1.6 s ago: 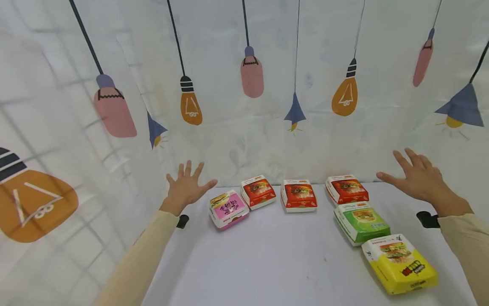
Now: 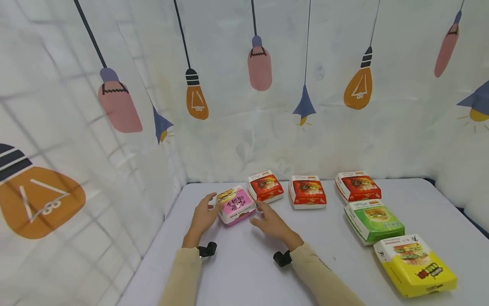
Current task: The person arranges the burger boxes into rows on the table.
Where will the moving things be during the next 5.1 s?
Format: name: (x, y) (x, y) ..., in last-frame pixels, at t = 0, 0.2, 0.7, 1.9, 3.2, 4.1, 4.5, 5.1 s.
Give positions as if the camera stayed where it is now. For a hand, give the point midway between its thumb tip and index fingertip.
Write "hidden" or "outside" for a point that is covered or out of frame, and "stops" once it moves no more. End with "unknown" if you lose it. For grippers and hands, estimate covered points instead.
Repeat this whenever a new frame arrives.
pink burger box: (235, 205) (235, 207) (236, 212) (249, 227) (255, 231) (253, 227) (251, 230) (252, 232)
left hand: (210, 199) (213, 201) (216, 207) (232, 220) (239, 226) (234, 220) (237, 224) (235, 225)
right hand: (244, 212) (242, 214) (243, 217) (255, 220) (264, 225) (258, 221) (257, 226) (263, 225)

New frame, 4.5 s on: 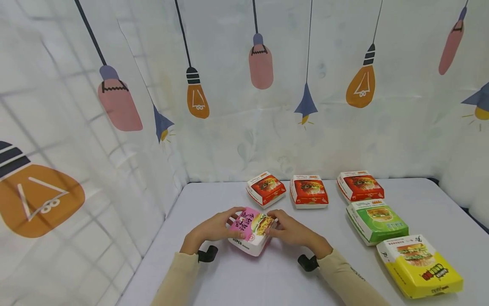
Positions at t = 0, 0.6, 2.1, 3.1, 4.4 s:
left hand: (238, 224) (236, 225) (236, 223) (235, 224) (237, 190)
right hand: (258, 225) (264, 225) (258, 224) (257, 226) (265, 188)

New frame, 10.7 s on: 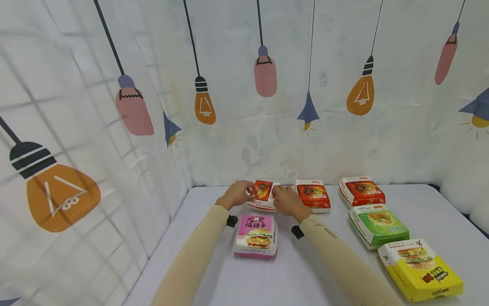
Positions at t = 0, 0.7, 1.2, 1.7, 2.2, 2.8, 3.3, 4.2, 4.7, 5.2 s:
left hand: (248, 198) (249, 199) (252, 197) (252, 197) (250, 198) (248, 199) (246, 198) (242, 197) (259, 181) (290, 181)
right hand: (267, 198) (264, 201) (264, 203) (263, 200) (266, 197) (269, 200) (268, 201) (267, 203) (283, 198) (318, 188)

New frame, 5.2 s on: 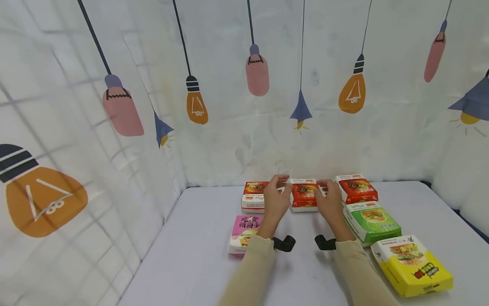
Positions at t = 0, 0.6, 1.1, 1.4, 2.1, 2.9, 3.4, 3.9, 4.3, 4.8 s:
left hand: (283, 180) (291, 197) stops
right hand: (311, 186) (313, 193) (313, 194) (314, 195) (314, 191) (313, 193) stops

